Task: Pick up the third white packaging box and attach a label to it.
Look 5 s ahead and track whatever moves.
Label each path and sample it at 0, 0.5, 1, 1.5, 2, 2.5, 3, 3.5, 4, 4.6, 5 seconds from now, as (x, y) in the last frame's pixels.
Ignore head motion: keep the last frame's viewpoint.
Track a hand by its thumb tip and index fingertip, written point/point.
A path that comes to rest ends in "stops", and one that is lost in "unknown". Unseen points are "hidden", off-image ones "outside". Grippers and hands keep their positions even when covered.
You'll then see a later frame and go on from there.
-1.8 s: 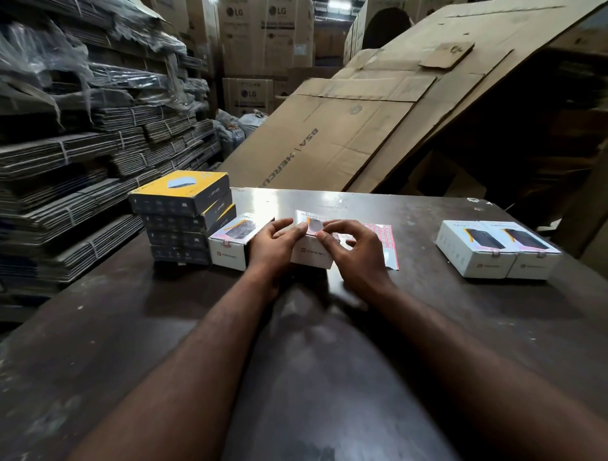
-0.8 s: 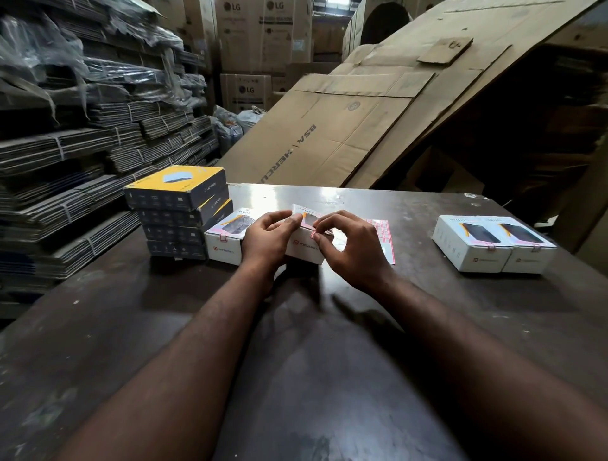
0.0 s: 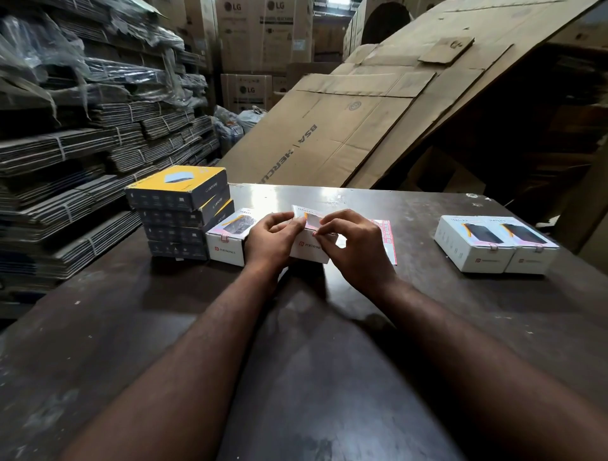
white product box with speaker picture: (308, 236) (308, 234) (308, 234) (309, 233) (311, 232) (312, 227) (323, 226) (330, 234) (330, 237) (312, 240) (313, 240)
left hand: (305, 216)/(297, 215) (302, 222)/(295, 217) (307, 223)/(297, 215) (308, 224)/(298, 216) (303, 225)/(296, 218) (304, 220)/(296, 212) (319, 226)/(309, 210) (315, 233)/(312, 222) (316, 231)/(313, 222) (303, 214)/(302, 214) (303, 218)/(301, 217)
right hand: (321, 235)/(322, 233) (318, 236)/(319, 234) (318, 238)/(318, 235) (317, 238)/(318, 234) (315, 237)/(319, 231) (317, 228)/(321, 224) (321, 248)/(336, 226) (333, 219)/(328, 220) (325, 216)/(338, 227) (314, 232)/(313, 226) (316, 230)/(314, 231)

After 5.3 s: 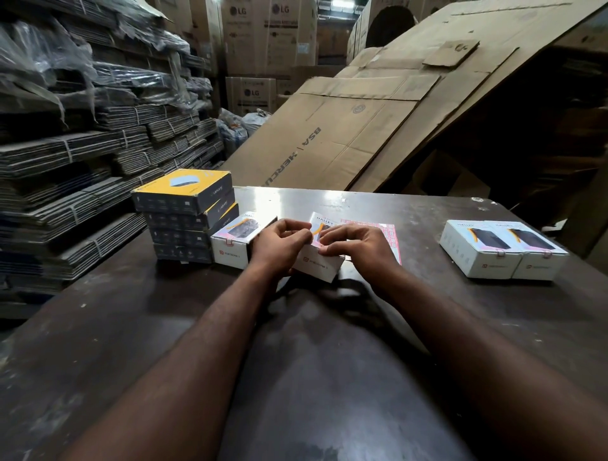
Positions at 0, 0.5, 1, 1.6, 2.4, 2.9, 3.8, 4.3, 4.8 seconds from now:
white product box with speaker picture: (321, 248) (321, 247) (326, 235) (328, 233) (328, 237) (324, 238) (315, 233) stops
left hand: (312, 234)/(311, 228) (303, 234)/(306, 229) (308, 233)/(310, 221) (310, 234)/(313, 219) (310, 237)/(314, 224) (307, 236)/(312, 224) (301, 215)/(289, 213) (325, 230)/(296, 204) (305, 213)/(297, 201)
right hand: (322, 252)/(322, 243) (321, 242)/(337, 215) (320, 247)/(344, 206) (320, 247)/(347, 210) (314, 249)/(346, 215) (305, 252)/(338, 223) (331, 223)/(323, 227) (324, 229)/(339, 218) (318, 233)/(332, 219)

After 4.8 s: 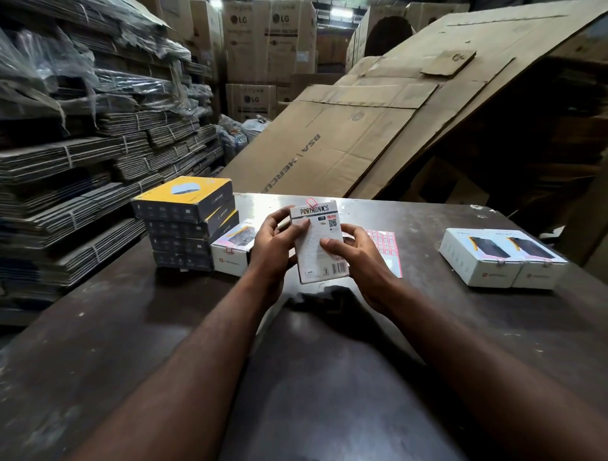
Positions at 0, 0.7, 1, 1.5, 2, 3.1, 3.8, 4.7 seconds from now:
white product box with speaker picture: (320, 241) (322, 251) (325, 252) (328, 253) (331, 250) (339, 252) (335, 253) (337, 257)
left hand: (305, 221)/(297, 209) (311, 226)/(311, 208) (316, 228)/(315, 212) (318, 229)/(318, 216) (317, 226)/(316, 213) (325, 227)/(322, 214) (322, 233)/(320, 219) (322, 234)/(323, 221)
right hand: (318, 242)/(332, 227) (324, 219)/(323, 208) (329, 209)/(327, 207) (336, 212)/(334, 214) (339, 207)/(331, 212) (335, 216)/(337, 212) (334, 222)/(336, 210) (338, 216)/(337, 214)

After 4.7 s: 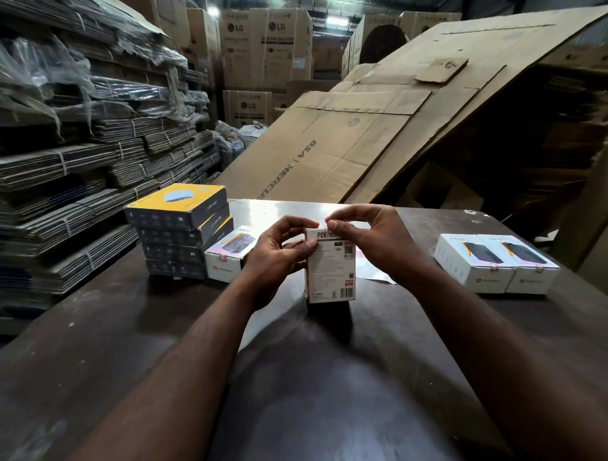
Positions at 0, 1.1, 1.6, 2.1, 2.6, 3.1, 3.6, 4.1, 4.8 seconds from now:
white product box with speaker picture: (331, 264) (332, 265) (326, 263) (328, 264) (324, 265) (330, 259) (329, 264) (323, 259) (318, 248)
left hand: (315, 242)/(317, 228) (319, 247)/(320, 235) (311, 238)/(313, 226) (328, 232)/(317, 230) (316, 227)/(317, 230) (312, 240)/(319, 216) (328, 236)/(317, 211) (302, 242)/(298, 224) (333, 263)/(314, 231)
right hand: (331, 223)/(330, 221) (325, 231)/(329, 223) (324, 231)/(329, 220) (335, 253)/(334, 221) (328, 245)/(333, 221) (336, 243)/(345, 212) (340, 240)/(340, 228) (337, 240)/(345, 224) (331, 244)/(341, 220)

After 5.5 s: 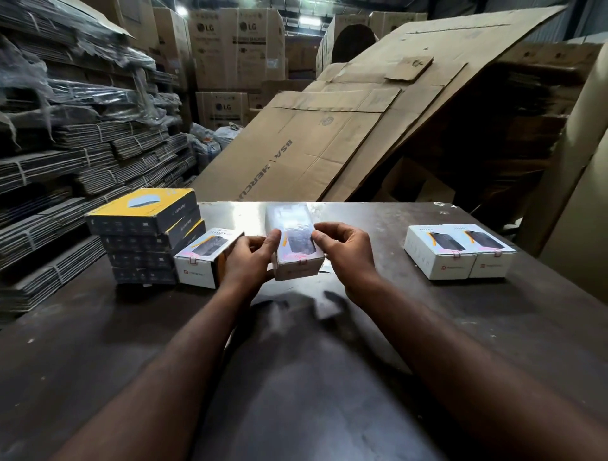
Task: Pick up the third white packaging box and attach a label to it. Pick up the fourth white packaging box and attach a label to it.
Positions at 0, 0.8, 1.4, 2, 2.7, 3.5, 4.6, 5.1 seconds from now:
white product box with speaker picture: (295, 241) (341, 239) (469, 208) (495, 224) (479, 223) stops
white product box with speaker picture: (207, 258) (207, 258) (207, 258) (207, 258) (207, 258) (220, 250) (256, 266) (271, 248)
left hand: (279, 226)/(276, 242) (330, 226)/(326, 242) (467, 192)/(446, 210) (485, 222)/(481, 224) (428, 197)/(428, 199) (208, 262)/(206, 243) (235, 256)/(228, 254) (262, 251)/(249, 241)
right hand: (313, 232)/(312, 228) (351, 225)/(353, 228) (472, 196)/(475, 199) (507, 212)/(506, 214) (486, 178)/(485, 175) (216, 258)/(219, 239) (266, 253)/(261, 251) (284, 247)/(278, 242)

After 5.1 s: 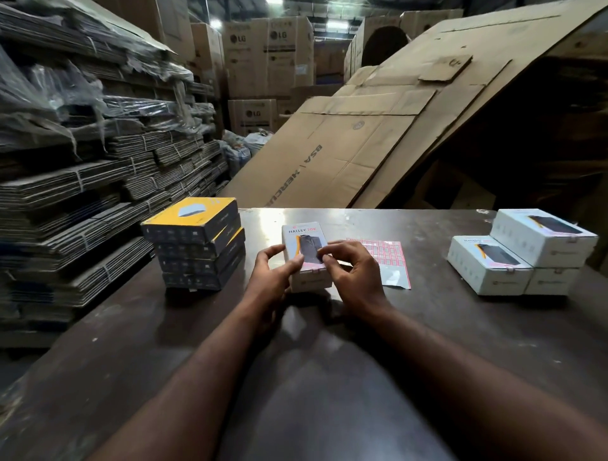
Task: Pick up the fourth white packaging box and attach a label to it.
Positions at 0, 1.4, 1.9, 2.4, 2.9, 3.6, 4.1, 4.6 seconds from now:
white product box with speaker picture: (308, 257) (294, 253) (295, 250) (294, 250) (297, 257) (302, 262) stops
left hand: (302, 261)/(288, 250) (294, 254)/(275, 241) (294, 252)/(274, 237) (295, 252)/(275, 236) (299, 250)/(279, 243) (304, 248)/(286, 238) (302, 268)/(307, 252) (298, 265)/(303, 254)
right hand: (324, 257)/(319, 252) (308, 274)/(307, 264) (309, 274)/(308, 258) (309, 271)/(310, 268) (311, 268)/(310, 266) (315, 265)/(314, 261) stops

